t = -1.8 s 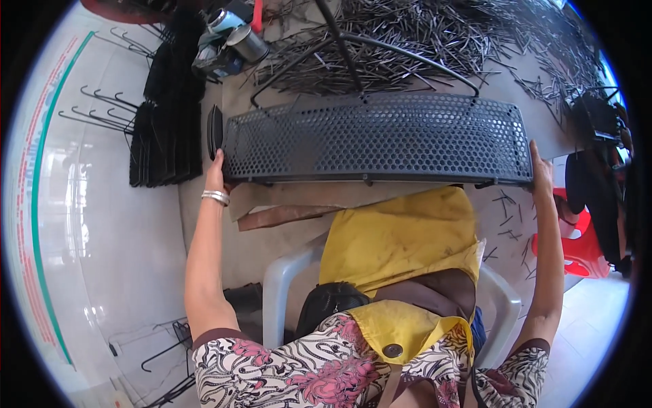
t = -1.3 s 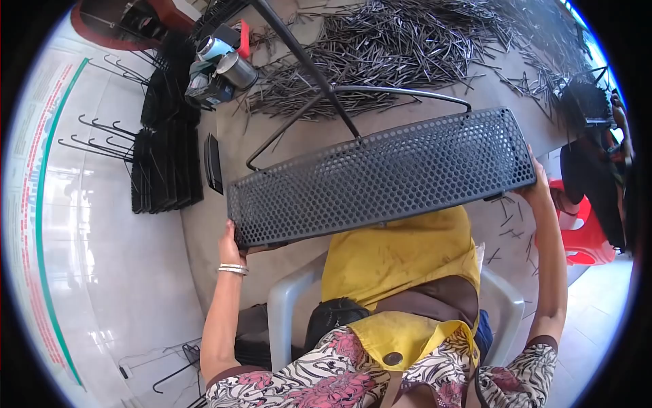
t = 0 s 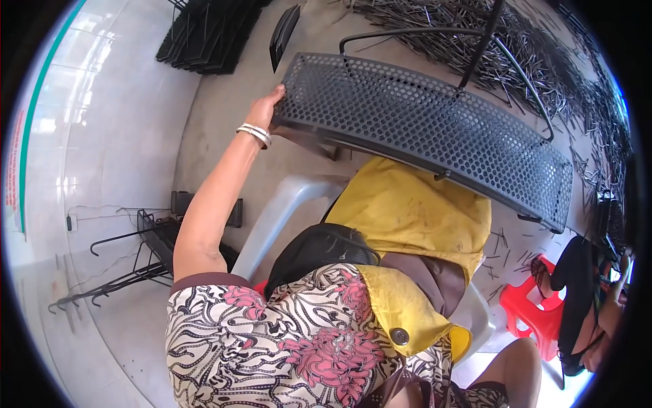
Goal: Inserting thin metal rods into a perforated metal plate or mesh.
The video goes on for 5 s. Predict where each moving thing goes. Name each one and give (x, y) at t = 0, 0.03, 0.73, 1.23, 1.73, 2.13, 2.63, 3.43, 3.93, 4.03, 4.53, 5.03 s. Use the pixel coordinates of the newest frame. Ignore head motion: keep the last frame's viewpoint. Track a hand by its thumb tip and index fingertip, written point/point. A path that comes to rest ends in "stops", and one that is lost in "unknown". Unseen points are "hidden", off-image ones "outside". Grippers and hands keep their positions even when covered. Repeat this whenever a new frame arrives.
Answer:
perforated metal rack with hook: (433, 124) (433, 124) (437, 124) (437, 123) (438, 123) (438, 129) (442, 131) stops
left hand: (279, 87)/(288, 89) (279, 87)/(288, 89) (280, 86)/(288, 85) (281, 84)/(290, 85) (281, 84)/(290, 87) (283, 86)/(291, 91) (282, 84)/(289, 93) (286, 93)/(292, 105) (285, 86)/(290, 98) (283, 87)/(288, 98) (287, 91)/(293, 100) (288, 47)/(289, 48)
right hand: (528, 385)/(544, 384) (529, 384)/(544, 383) (541, 365)/(553, 355) (548, 347)/(556, 332) (557, 325)/(562, 306) (563, 313)/(566, 291) (562, 199)/(552, 209) (563, 201)/(552, 212) (559, 204)/(547, 217) (559, 203)/(546, 215) (560, 205)/(551, 219) (483, 249)/(485, 250)

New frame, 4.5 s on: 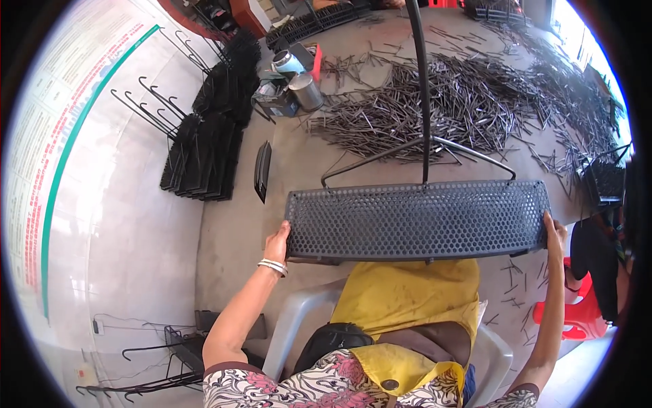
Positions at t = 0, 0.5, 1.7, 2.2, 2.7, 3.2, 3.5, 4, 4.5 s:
perforated metal rack with hook: (422, 220) (422, 217) (430, 242) (432, 243) (431, 245) (433, 235) (430, 235) (434, 218) (434, 218)
left hand: (286, 222)/(292, 227) (277, 185)/(278, 184) (363, 148)/(372, 127) (372, 144)/(384, 123) (369, 157)/(372, 131) (364, 153)/(368, 136) (359, 146)/(369, 134) (393, 100)/(401, 90) (414, 102)/(417, 93)
right hand: (547, 214)/(544, 230) (484, 296)/(486, 297) (445, 295)/(445, 285) (446, 291)/(446, 282) (539, 268)/(534, 274) (543, 194)/(544, 210) (548, 204)/(550, 213) (454, 95)/(461, 86) (443, 131)/(437, 107)

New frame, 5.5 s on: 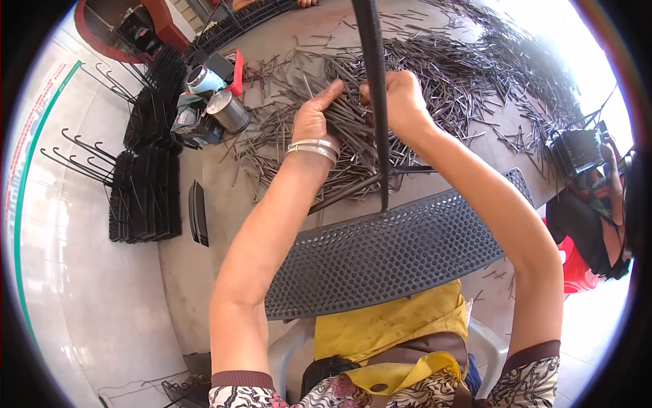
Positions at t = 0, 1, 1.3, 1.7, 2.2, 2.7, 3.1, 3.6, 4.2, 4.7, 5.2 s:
bundle of thin metal rods: (348, 117) (233, 164) (278, 277) (308, 281) (292, 303) (315, 323) (305, 324) (262, 333) (278, 320) (298, 319) (331, 308)
thin metal rod: hidden hidden hidden (350, 288) (379, 289) (362, 297) (349, 303) (390, 253) (430, 195) (451, 199) (324, 228)
left hand: (341, 90)/(342, 87) (214, 141)/(218, 132) (246, 248)/(247, 214) (284, 257)/(282, 225) (286, 292)/(279, 265) (325, 320)/(324, 304) (324, 328)/(316, 314) (264, 324)/(262, 316) (295, 321)/(280, 310) (318, 323)/(307, 311) (352, 317)/(340, 301)
right hand: (363, 88)/(363, 92) (392, 228)/(392, 209) (352, 255)/(344, 224) (365, 291)/(354, 288) (395, 307)/(401, 311) (344, 327)/(354, 337) (361, 317)/(360, 304) (409, 265)/(402, 255) (452, 189)/(443, 185) (469, 186)/(461, 185) (343, 211)/(340, 197)

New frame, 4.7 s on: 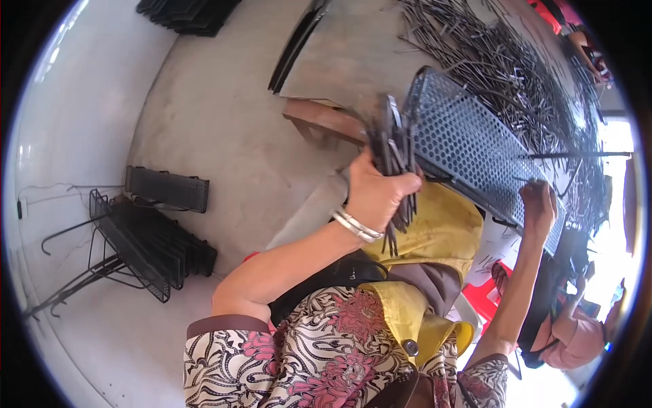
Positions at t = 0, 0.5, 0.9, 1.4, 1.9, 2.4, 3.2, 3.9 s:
bundle of thin metal rods: (393, 166) (425, 179) (426, 180) (429, 185) (423, 182) (425, 185) stops
thin metal rod: (526, 181) (473, 110) (447, 75) (440, 77) hidden hidden hidden hidden
thin metal rod: hidden hidden hidden hidden hidden (467, 120) (447, 83) (447, 83)
left hand: (420, 183)/(413, 163) (441, 201)/(438, 178) (443, 208)/(443, 188) (446, 213)/(445, 191) (440, 210)/(442, 190) (441, 212)/(443, 191) (444, 214)/(445, 180) (443, 216)/(445, 192)
right hand: (544, 185)/(538, 179) (503, 115)/(504, 105) (471, 74)/(470, 64) (454, 71)/(455, 57) (441, 81)/(440, 70) (486, 107)/(484, 103) (452, 97)/(451, 82) (494, 102)/(492, 99)

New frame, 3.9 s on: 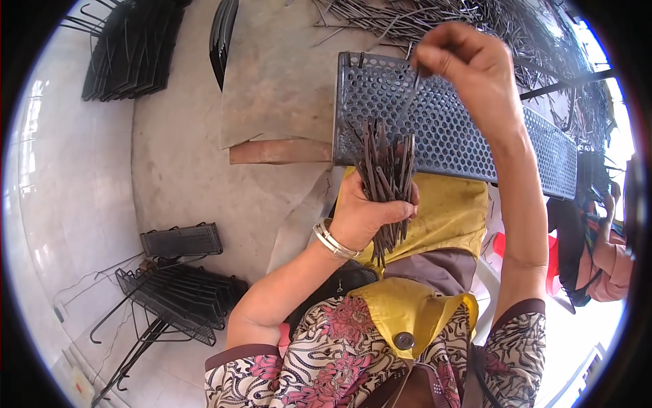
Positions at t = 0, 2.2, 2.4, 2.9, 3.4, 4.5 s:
thin metal rod: hidden (403, 153) (429, 92) (405, 63) hidden hidden
left hand: (411, 210)/(408, 181) (403, 213)/(409, 161) stops
right hand: (420, 57)/(419, 54) (403, 126)/(402, 127) (454, 62)/(444, 58) (421, 40)/(419, 27) (402, 70)/(397, 57) (390, 44)/(405, 24)

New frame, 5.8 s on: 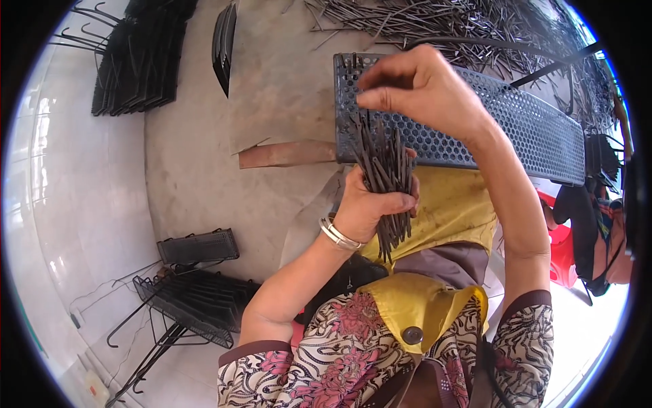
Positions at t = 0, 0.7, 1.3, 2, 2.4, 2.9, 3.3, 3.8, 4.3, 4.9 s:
bundle of thin metal rods: (387, 182) (394, 179) (394, 181) (392, 183) (391, 184) (402, 191) (400, 188) (400, 187) (397, 187) (393, 187)
thin metal rod: hidden (400, 108) (392, 53) (372, 62) hidden hidden hidden hidden hidden hidden
thin metal rod: hidden hidden hidden hidden hidden (407, 134) (401, 56) (396, 58) hidden hidden
left hand: (413, 206)/(412, 156) (416, 204)/(417, 157) (417, 204)/(417, 159) (416, 207)/(414, 157) (417, 208)/(416, 157) (419, 221)/(427, 175) (420, 216)/(425, 168) (419, 215)/(427, 170) unknown
right hand: (368, 93)/(368, 82) (417, 76)/(411, 75) (421, 33)/(422, 31) (385, 51)/(383, 45) (389, 66)/(392, 51) (410, 101)/(405, 101) (423, 34)/(420, 25) (411, 34)/(423, 31) (388, 55)/(385, 47) (418, 133)/(420, 135)

